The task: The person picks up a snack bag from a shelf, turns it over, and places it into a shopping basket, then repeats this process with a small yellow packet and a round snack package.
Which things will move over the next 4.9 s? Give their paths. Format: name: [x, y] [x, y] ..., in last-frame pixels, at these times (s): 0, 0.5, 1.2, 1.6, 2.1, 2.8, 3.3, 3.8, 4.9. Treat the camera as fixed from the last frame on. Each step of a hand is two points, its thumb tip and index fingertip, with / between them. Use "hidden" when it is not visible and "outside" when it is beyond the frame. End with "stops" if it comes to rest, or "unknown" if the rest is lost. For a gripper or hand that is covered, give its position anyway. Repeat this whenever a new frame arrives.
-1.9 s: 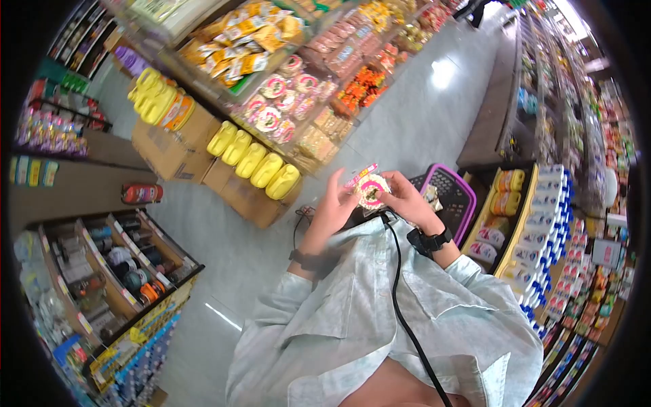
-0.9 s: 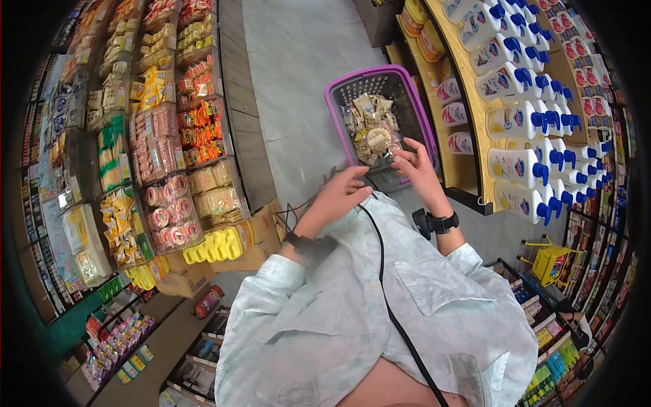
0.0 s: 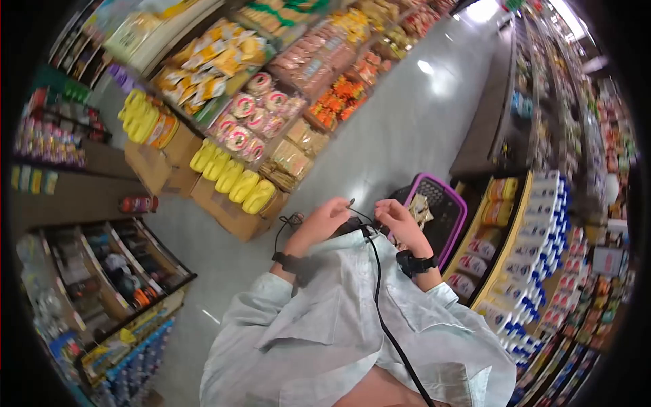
round pink and white snack package: hidden hidden [272, 116] [271, 116] [284, 123] [328, 211] [420, 240] [475, 255] hidden
left hand: [348, 213]/[349, 205] [278, 181]/[278, 177] [265, 132]/[258, 131] [266, 129]/[264, 126] [264, 126]/[270, 132] [312, 208]/[313, 201] [414, 239]/[411, 222] [453, 262]/[456, 248] [325, 209]/[327, 207]
right hand: [379, 214]/[376, 206] [311, 174]/[307, 169] [281, 103]/[276, 103] [280, 108]/[273, 107] [284, 116]/[286, 108] [334, 208]/[339, 199] [427, 250]/[428, 238] [476, 272]/[479, 266] [386, 227]/[386, 220]

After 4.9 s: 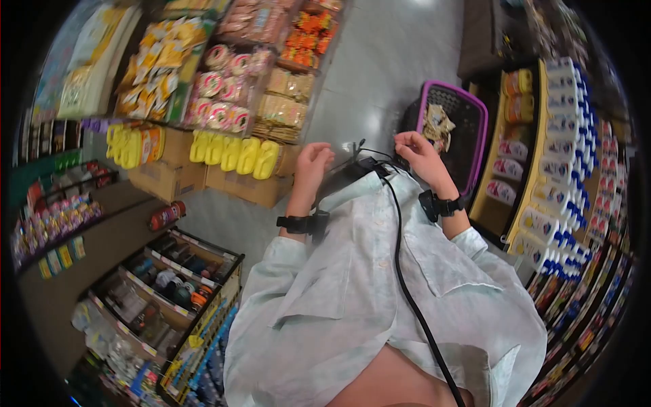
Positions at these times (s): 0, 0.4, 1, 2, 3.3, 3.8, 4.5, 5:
round pink and white snack package: hidden hidden [252, 53] [266, 53] [465, 190] [511, 183] hidden hidden
left hand: [325, 149]/[327, 146] [289, 136]/[293, 133] [257, 76]/[251, 77] [258, 67]/[257, 67] [448, 202]/[445, 188] [475, 207]/[477, 188] [434, 200]/[430, 190] [324, 163]/[324, 155]
right hand: [397, 147]/[396, 141] [347, 119]/[345, 115] [267, 42]/[263, 40] [276, 48]/[268, 40] [472, 199]/[479, 182] [520, 202]/[514, 184] [469, 175]/[462, 168] [372, 132]/[367, 128]

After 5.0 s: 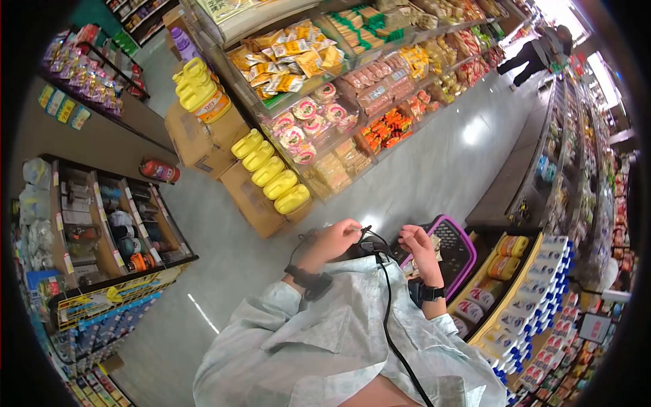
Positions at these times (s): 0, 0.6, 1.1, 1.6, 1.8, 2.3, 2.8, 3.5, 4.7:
small yellow and white snack packet: [309, 63] [309, 63] [310, 60] [336, 69] [346, 83] [358, 213] [399, 270] [487, 309] hidden
left hand: [360, 235]/[361, 229] [331, 102]/[326, 95] [328, 68]/[314, 63] [357, 77]/[344, 63] [351, 94]/[337, 74] [344, 224]/[344, 216] [388, 267]/[387, 265] [463, 325]/[463, 316] [337, 254]/[339, 248]
right hand: [407, 234]/[404, 229] [362, 103]/[355, 95] [334, 62]/[323, 48] [348, 68]/[335, 58] [349, 85]/[340, 75] [359, 213]/[359, 211] [405, 277]/[404, 274] [483, 326]/[484, 316] [403, 261]/[400, 255]

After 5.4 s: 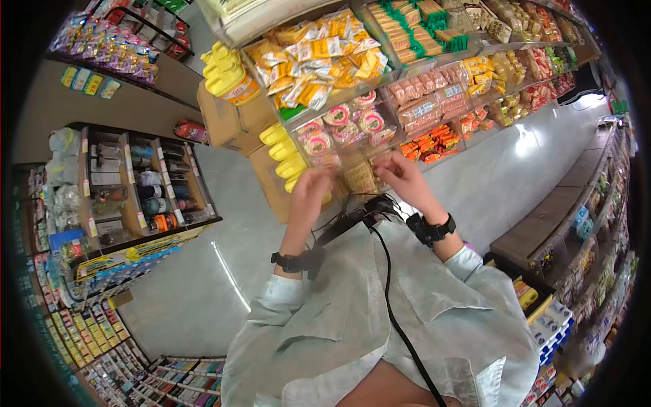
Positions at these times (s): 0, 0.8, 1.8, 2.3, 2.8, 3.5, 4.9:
small yellow and white snack packet: [315, 96] [318, 86] [338, 273] [370, 325] [436, 362] [444, 352] hidden
left hand: [328, 178]/[329, 172] [333, 101]/[319, 91] [320, 270]/[324, 274] [358, 319]/[359, 317] [427, 366]/[432, 355] [420, 364]/[424, 358] [342, 165]/[347, 158]
right hand: [380, 172]/[377, 164] [333, 94]/[326, 80] [360, 275]/[359, 275] [382, 338]/[386, 328] [432, 375]/[443, 363] [441, 369]/[443, 364] [396, 126]/[389, 119]

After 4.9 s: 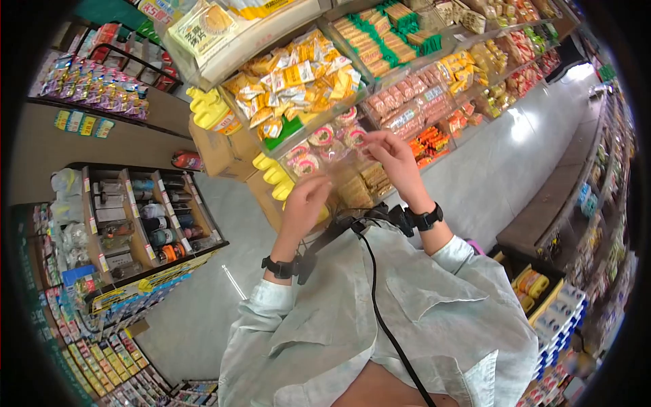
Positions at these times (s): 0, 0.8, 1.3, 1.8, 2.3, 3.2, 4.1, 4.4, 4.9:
small yellow and white snack packet: hidden [349, 81] [347, 85] [339, 284] [386, 323] [468, 361] hidden hidden hidden
left hand: [326, 188]/[331, 181] [360, 110]/[354, 94] [373, 145]/[369, 124] [323, 291]/[323, 285] [376, 323]/[373, 319] [430, 374]/[432, 366] [354, 315]/[358, 305] [330, 290]/[333, 281] [319, 166]/[315, 155]
right hand: [372, 144]/[365, 138] [351, 97]/[349, 84] [355, 92]/[358, 80] [344, 296]/[346, 289] [387, 340]/[389, 333] [459, 376]/[461, 371] [396, 326]/[393, 326] [370, 292]/[368, 292] [357, 162]/[353, 158]

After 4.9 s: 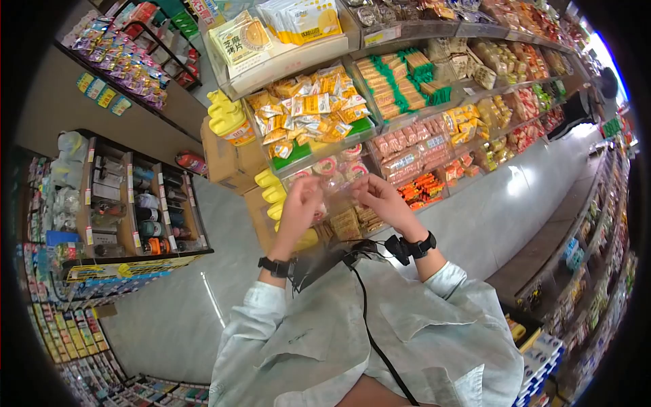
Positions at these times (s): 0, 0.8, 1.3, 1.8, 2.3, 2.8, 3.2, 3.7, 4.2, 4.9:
small yellow and white snack packet: [310, 105] [317, 106] [332, 228] [316, 334] [365, 379] [418, 406] hidden hidden hidden hidden
left hand: [320, 192]/[318, 182] [311, 130]/[302, 118] [311, 243]/[315, 234] [313, 330]/[310, 323] [366, 374]/[366, 371] outside [379, 405]/[383, 399] [322, 346]/[327, 341] [304, 296]/[309, 292] [326, 151]/[313, 139]
right hand: [356, 194]/[352, 190] [337, 122]/[334, 108] [343, 240]/[345, 222] [321, 342]/[326, 336] [367, 389]/[371, 383] outside [399, 405]/[400, 401] [344, 360]/[345, 353] [328, 307]/[329, 297] [335, 148]/[331, 128]

